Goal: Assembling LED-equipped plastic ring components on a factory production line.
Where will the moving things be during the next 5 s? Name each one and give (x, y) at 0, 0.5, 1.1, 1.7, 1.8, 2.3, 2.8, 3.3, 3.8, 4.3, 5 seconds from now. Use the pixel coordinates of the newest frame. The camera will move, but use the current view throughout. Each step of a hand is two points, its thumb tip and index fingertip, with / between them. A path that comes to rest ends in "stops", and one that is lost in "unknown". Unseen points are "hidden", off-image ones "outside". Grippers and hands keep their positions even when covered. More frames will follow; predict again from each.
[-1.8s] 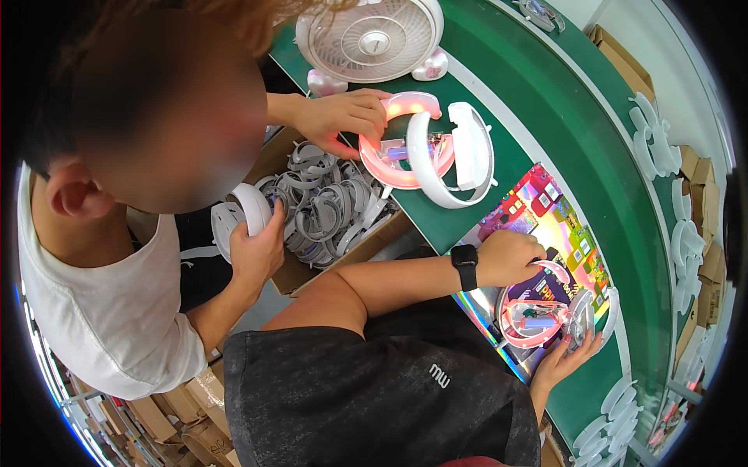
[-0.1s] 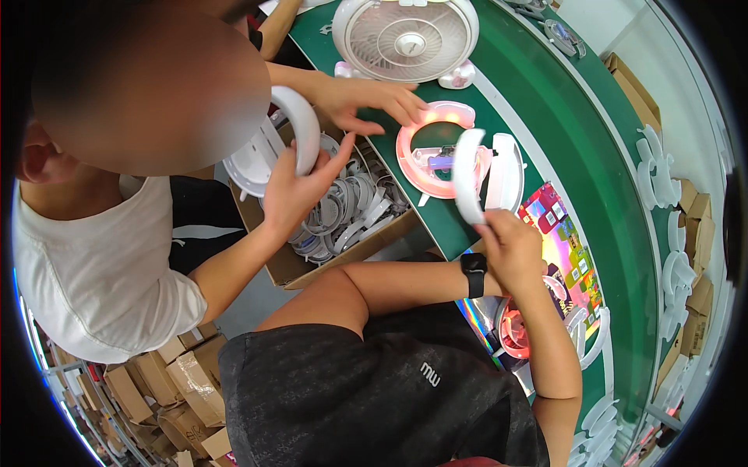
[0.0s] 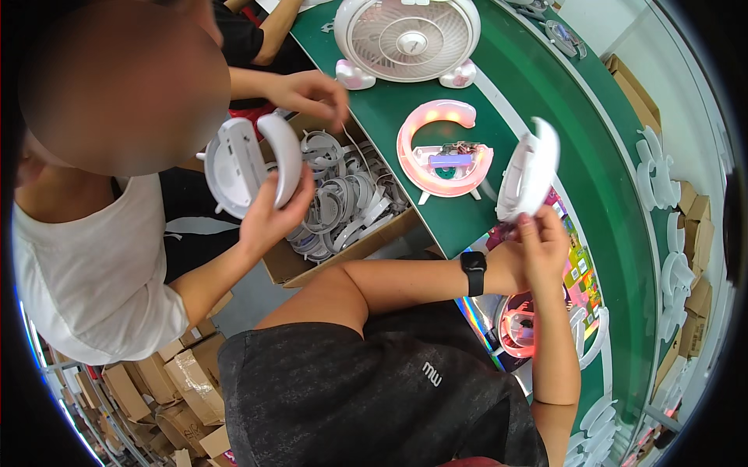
glowing LED ring lamp body: (522, 323) (525, 322) (526, 320) (529, 318) (528, 316) (534, 320) (517, 313) (514, 305) (512, 300) stops
white ring cover with display panel: (528, 173) (553, 188) (554, 188) (528, 181) stops
left hand: (540, 277)/(540, 270) (536, 280)/(532, 274) (536, 281)/(533, 273) (533, 279)/(536, 271) (530, 279)/(534, 271) (525, 330)/(549, 316) (503, 336)/(530, 327) (518, 342)/(522, 336) (524, 318)/(525, 314) (524, 315)/(524, 310) (521, 322)/(525, 313)
right hand: (518, 218)/(518, 210) (554, 217)/(547, 209) (569, 217)/(571, 207) (572, 284)/(582, 264) (576, 305)/(587, 286) (550, 348)/(563, 337) (524, 347)/(541, 333) (518, 348)/(530, 346) (522, 337)/(531, 331) (526, 332)/(530, 331) (525, 332)/(529, 332)

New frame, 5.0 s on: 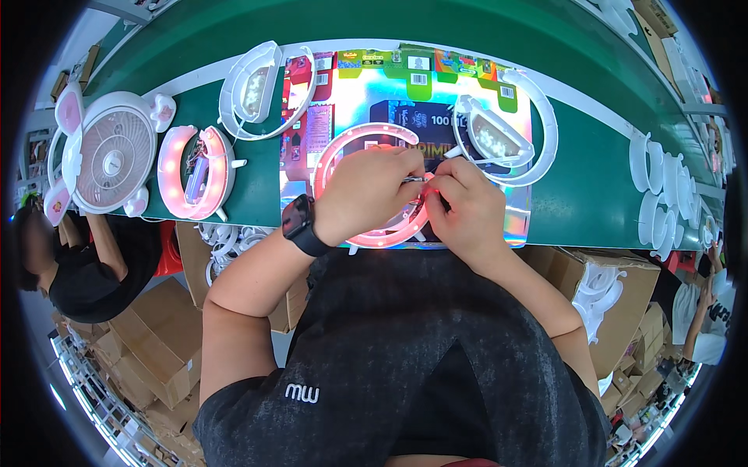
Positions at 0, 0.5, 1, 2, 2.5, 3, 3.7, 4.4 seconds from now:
glowing LED ring lamp body: (372, 187) (373, 186) (374, 190) (375, 189) (374, 191) (402, 176) (414, 179) (381, 191)
translucent C-shaped diffuser: (642, 160) (642, 160) (642, 160) (642, 160) (642, 160) (599, 143) (506, 131) (418, 129)
left hand: (416, 187)/(411, 175) (413, 184)/(413, 172) (413, 182)/(418, 173) (416, 181)/(419, 170) (404, 183)/(410, 173) (433, 164)/(433, 138) (399, 229)/(368, 146) (372, 221)/(335, 140)
right hand: (432, 191)/(435, 188) (435, 198)/(434, 187) (434, 194)/(435, 188) (434, 206)/(432, 192) (583, 155)/(594, 139) (591, 179)/(607, 148) (524, 182)/(524, 160) (483, 217)/(452, 192)

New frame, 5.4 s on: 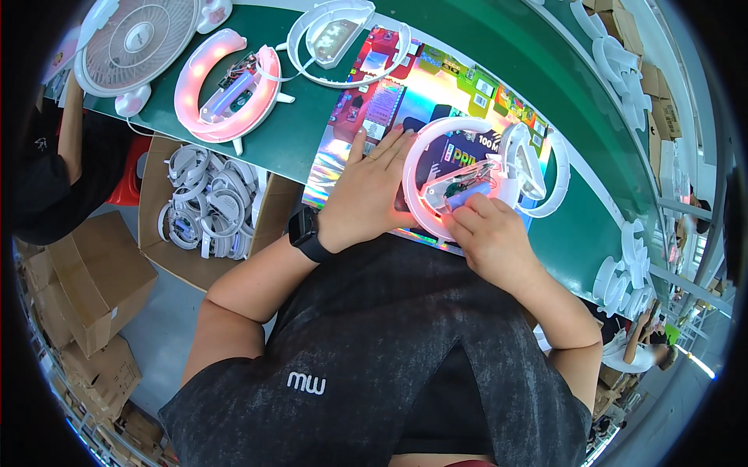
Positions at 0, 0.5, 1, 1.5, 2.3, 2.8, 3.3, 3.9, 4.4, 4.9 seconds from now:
glowing LED ring lamp body: (458, 181) (450, 209) (463, 205) (468, 209) (476, 204) (482, 197) (643, 165) stops
glowing LED ring lamp body: (228, 88) (228, 88) (228, 88) (228, 88) (228, 88) (228, 88) (228, 88) (232, 79) (441, 178) (438, 184)
white ring cover with display panel: (346, 43) (346, 43) (346, 43) (346, 43) (346, 43) (346, 43) (346, 43) (407, 42) (542, 170) (521, 161)
translucent C-shaped diffuser: (453, 177) (451, 210) (467, 206) (472, 210) (476, 207) (481, 198) (642, 165) stops
left hand: (426, 218)/(414, 136) (428, 150)/(432, 126) (458, 159)/(464, 160) (441, 160)/(457, 140) (426, 165)/(421, 125) (441, 169)/(435, 137) (445, 187)/(447, 162) (270, 128)/(246, 108) (426, 244)/(428, 220) (450, 142)/(450, 113)
right hand: (465, 242)/(452, 221) (489, 215)/(500, 192) (490, 209)/(481, 196) (490, 205)/(500, 188) (485, 220)/(501, 196) (449, 243)/(485, 199) (496, 93)/(514, 62) (441, 105)/(433, 98) (550, 220)/(548, 206) (465, 211)/(479, 195)

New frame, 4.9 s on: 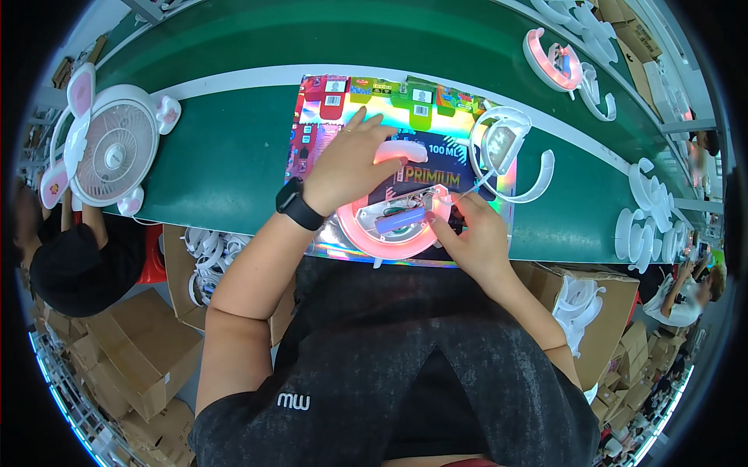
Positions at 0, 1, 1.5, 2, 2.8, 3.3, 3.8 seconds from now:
glowing LED ring lamp body: (394, 204) (416, 235) (410, 233) (404, 224) (409, 229) (426, 241) (429, 242)
left hand: (396, 160)/(389, 131) (415, 239)/(405, 190) (408, 218)/(400, 183) (388, 191)/(393, 173) (368, 177)/(388, 177) (414, 243)/(406, 202) (420, 251)/(408, 209)
right hand: (434, 219)/(448, 198) (448, 245)/(453, 200) (442, 235)/(448, 192) (441, 220)/(446, 177) (444, 222)/(447, 182) (467, 228)/(462, 191) (477, 236)/(470, 197)

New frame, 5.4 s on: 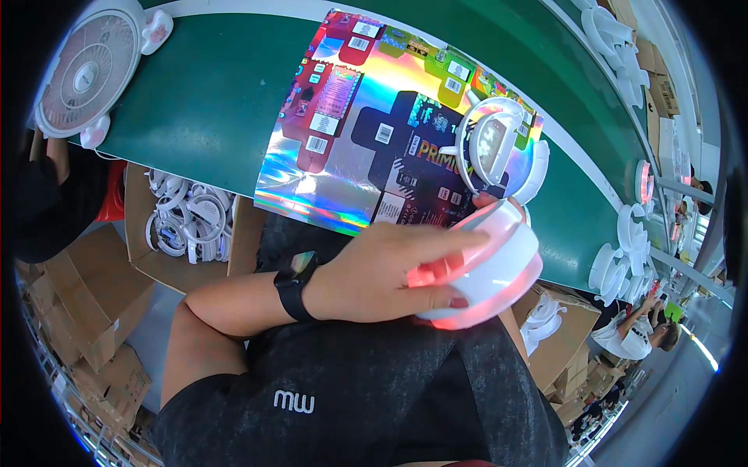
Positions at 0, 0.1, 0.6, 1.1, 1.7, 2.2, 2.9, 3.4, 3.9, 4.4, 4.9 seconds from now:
glowing LED ring lamp body: (477, 266) (474, 258) (448, 231) (441, 239) (439, 224) (441, 221) (435, 222) (437, 220) (448, 209) (479, 205) (454, 232)
left hand: (454, 301)/(476, 243) (453, 288)/(472, 226) (415, 233)/(430, 185) (400, 234)/(416, 187) (391, 226)/(406, 177) (407, 171)/(414, 168) (397, 154)/(397, 196) (410, 147)/(400, 174) (411, 127)/(411, 159) (433, 215)/(424, 201) (406, 288)/(393, 261)
right hand: (509, 224)/(490, 199) (508, 222)/(496, 195) (498, 208)/(505, 192) (450, 228)/(445, 205) (441, 236)/(455, 210) (386, 250)/(403, 220) (387, 276)/(394, 245) (389, 271)/(397, 242) (398, 260)/(410, 231) (407, 258)/(423, 205) (382, 314)/(391, 264)

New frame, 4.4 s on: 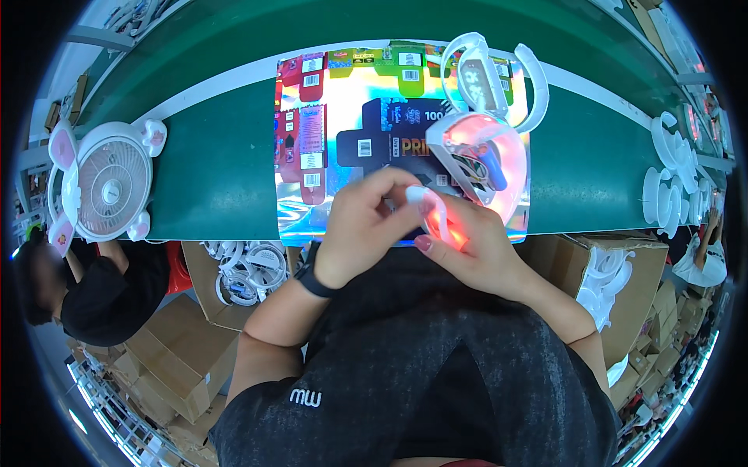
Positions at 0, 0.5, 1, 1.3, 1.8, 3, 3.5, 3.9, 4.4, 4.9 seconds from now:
glowing LED ring lamp body: (470, 181) (461, 215) (467, 224) (467, 224) (460, 199) (464, 198) (421, 208) (426, 216) (436, 234) (445, 209)
left hand: (425, 208)/(414, 197) (426, 283)/(408, 261) (422, 287)/(414, 265) (418, 288)/(418, 259) (419, 205)/(415, 179) (430, 202)/(425, 178) (404, 184)/(407, 160) (416, 204)/(397, 158) (437, 226)/(404, 177) (427, 221)/(405, 181)
right hand: (414, 256)/(416, 201) (414, 313)/(414, 263) (407, 320)/(418, 266) (411, 319)/(419, 267) (439, 227)/(425, 233) (412, 245)/(419, 214) (469, 240)/(458, 186) (417, 195)/(410, 152) (408, 185)/(423, 179) (420, 132)/(441, 151)

